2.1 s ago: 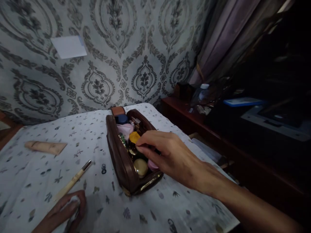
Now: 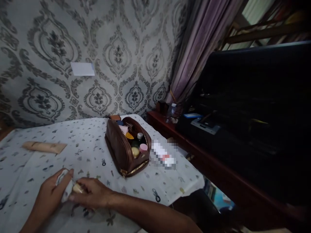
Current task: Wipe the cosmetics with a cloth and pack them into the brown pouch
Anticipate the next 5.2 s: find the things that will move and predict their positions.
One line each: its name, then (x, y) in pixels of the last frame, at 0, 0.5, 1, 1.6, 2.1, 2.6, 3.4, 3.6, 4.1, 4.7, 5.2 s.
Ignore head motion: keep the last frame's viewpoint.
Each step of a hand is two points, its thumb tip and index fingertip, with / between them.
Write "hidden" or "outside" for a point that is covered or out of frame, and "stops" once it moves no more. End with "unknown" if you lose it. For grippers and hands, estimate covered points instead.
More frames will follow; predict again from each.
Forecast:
slim cream tube with silver cap: (78, 188) (75, 188) (79, 189) (78, 179) (68, 190) (60, 193) (62, 193) (62, 193) (65, 193) (59, 193) (65, 190)
small white cloth: (66, 185) (64, 184) (63, 182) (71, 185) (65, 190) (72, 196) hidden hidden hidden (74, 197) (52, 201)
right hand: (62, 204)/(74, 195) (69, 197)/(72, 192) (71, 182)/(74, 183) (77, 179)/(78, 182) (82, 187)/(76, 185) (84, 188)/(79, 187) (82, 189)/(80, 190) (82, 192)/(77, 190) (81, 192)/(79, 193) (81, 189)/(79, 192) (81, 188)/(75, 189)

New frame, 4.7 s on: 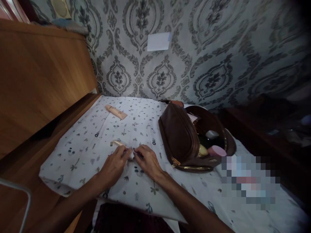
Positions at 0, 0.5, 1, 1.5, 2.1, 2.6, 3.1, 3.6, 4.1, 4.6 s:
slim cream tube with silver cap: (123, 147) (126, 147) (126, 144) (129, 147) (129, 146) (129, 145) (129, 145) (128, 143) (127, 140) (128, 135)
small white cloth: (131, 155) (118, 149) (133, 152) (127, 148) (121, 143) (124, 142) (128, 147) (132, 153) (109, 134) (134, 145)
left hand: (120, 157)/(131, 149) (112, 145)/(120, 138) (124, 153)/(135, 146) (120, 151)/(129, 144) (115, 146)/(123, 139) (118, 143)/(125, 137) unknown

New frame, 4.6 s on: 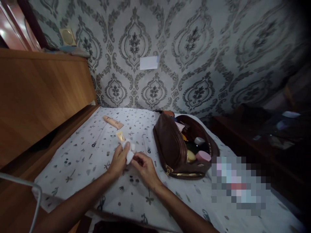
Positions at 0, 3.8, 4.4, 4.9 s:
slim cream tube with silver cap: (124, 143) (204, 106) (214, 113) (207, 114)
small white cloth: (129, 153) hidden hidden (165, 122)
left hand: (129, 142)/(130, 150) (163, 122)/(162, 119) (165, 118)/(163, 124) (166, 118)/(172, 128)
right hand: (130, 160)/(129, 159) (212, 100)/(210, 107) (222, 107)/(221, 115) (212, 111)/(212, 119)

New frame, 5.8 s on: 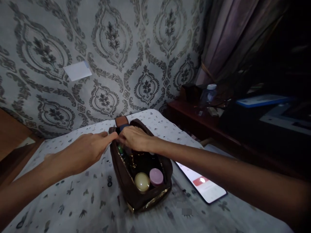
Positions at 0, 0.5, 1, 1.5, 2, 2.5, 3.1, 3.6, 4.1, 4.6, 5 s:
small white cloth: (106, 149) (107, 155) (109, 156) (114, 157) (112, 148) (116, 148) (114, 150) (116, 154) stops
left hand: (101, 145)/(115, 140) (111, 147)/(121, 144) (112, 148)/(124, 148) (114, 150)/(127, 146) (114, 141)/(114, 129) (119, 142)/(117, 127) (118, 146)/(116, 129) (121, 143)/(117, 128) stops
right hand: (119, 139)/(122, 143) (137, 159)/(135, 162) unknown

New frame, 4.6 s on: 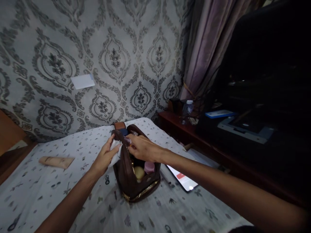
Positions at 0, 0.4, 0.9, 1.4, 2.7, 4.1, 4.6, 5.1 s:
large peach cosmetic tube: (57, 162) (57, 162) (57, 162) (57, 162) outside (78, 223) (81, 208) (77, 211)
small white cloth: (116, 151) (116, 152) (114, 155) (109, 159) outside (49, 227) (50, 224) (82, 219)
brown zippered pouch: (138, 164) (137, 164) (135, 164) (133, 165) (128, 163) stops
left hand: (120, 142)/(116, 132) (121, 142)/(116, 132) (119, 143)/(115, 131) (111, 151)/(110, 141) (74, 200)/(79, 196) (55, 207)/(57, 214) (55, 197)/(54, 204) (84, 197)/(84, 205)
right hand: (129, 147)/(125, 139) (129, 152)/(124, 143) (128, 153)/(126, 150) (128, 153)/(126, 150) outside outside/(81, 229) (80, 219)/(92, 206) (82, 231)/(91, 213)

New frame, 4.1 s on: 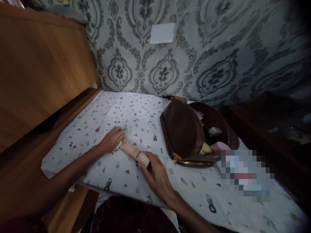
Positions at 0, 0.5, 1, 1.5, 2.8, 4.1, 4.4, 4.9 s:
large peach cosmetic tube: (134, 152) (137, 145) (134, 146) (134, 147) (135, 149) (134, 152) (135, 155) (123, 153)
small white cloth: (120, 144) (120, 142) (140, 152) (117, 141) (116, 149) (127, 155) (128, 158) (150, 167)
left hand: (124, 135)/(123, 139) (124, 129)/(122, 133) (144, 139)/(141, 145) (122, 129)/(117, 138) (122, 142)/(116, 142) (133, 151)/(128, 149) (134, 147)/(128, 150) (156, 153)/(150, 149)
right hand: (142, 163)/(141, 156) (145, 150)/(149, 148) (145, 157)/(149, 152) (144, 156)/(148, 149) (145, 159)/(148, 149) (144, 161)/(145, 152) (143, 158)/(143, 153) (147, 161)/(147, 157)

